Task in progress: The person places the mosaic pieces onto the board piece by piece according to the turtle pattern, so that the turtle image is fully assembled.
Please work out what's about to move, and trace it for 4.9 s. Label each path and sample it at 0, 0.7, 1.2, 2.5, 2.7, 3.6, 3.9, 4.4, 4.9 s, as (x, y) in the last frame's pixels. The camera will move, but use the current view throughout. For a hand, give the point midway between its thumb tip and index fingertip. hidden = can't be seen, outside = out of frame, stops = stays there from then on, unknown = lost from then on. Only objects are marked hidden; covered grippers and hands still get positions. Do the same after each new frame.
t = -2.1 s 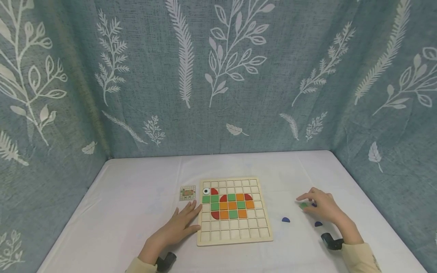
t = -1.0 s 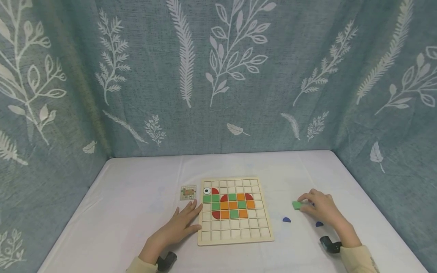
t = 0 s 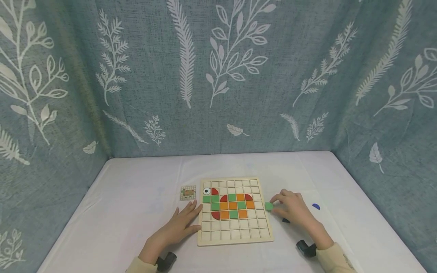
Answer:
green square tile: (269, 206) (254, 210) (252, 212) stops
right hand: (260, 205) (246, 208) (245, 210) (263, 201) (269, 200) (295, 201) (302, 203) (306, 204) (301, 203)

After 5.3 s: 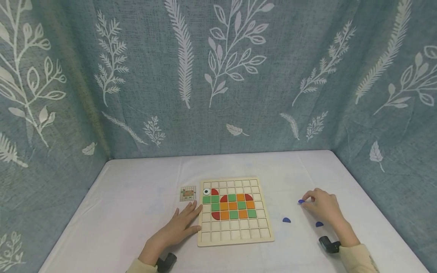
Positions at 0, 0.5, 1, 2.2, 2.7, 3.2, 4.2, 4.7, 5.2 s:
blue semicircle tile: (301, 201) (290, 199) (277, 199) (258, 203) stops
blue semicircle tile: (287, 220) (287, 220) (287, 220) (287, 220) (287, 220) (287, 220) (286, 220) (283, 219) (270, 217)
right hand: (292, 200) (281, 198) (268, 198) (249, 202) (249, 202) (257, 202) (276, 217) (273, 217) (261, 215)

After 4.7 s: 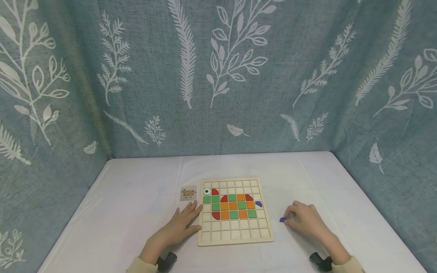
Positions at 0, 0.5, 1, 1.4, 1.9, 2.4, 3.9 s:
blue semicircle tile: (283, 219) (270, 217) (256, 215) (246, 215) (235, 220) (228, 224) (225, 227)
right hand: (273, 218) (261, 216) (248, 213) (238, 214) (228, 218) (221, 221) (235, 221)

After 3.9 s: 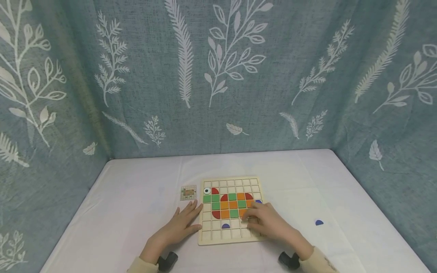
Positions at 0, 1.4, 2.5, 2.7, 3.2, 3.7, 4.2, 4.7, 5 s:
blue semicircle tile: (319, 222) hidden (320, 223) (319, 222) (304, 217) (288, 216) (273, 214) (259, 215) (253, 216)
right hand: (235, 220) (280, 220) (307, 221) (307, 220) (293, 215) (277, 213) (262, 212) (250, 213) (244, 214)

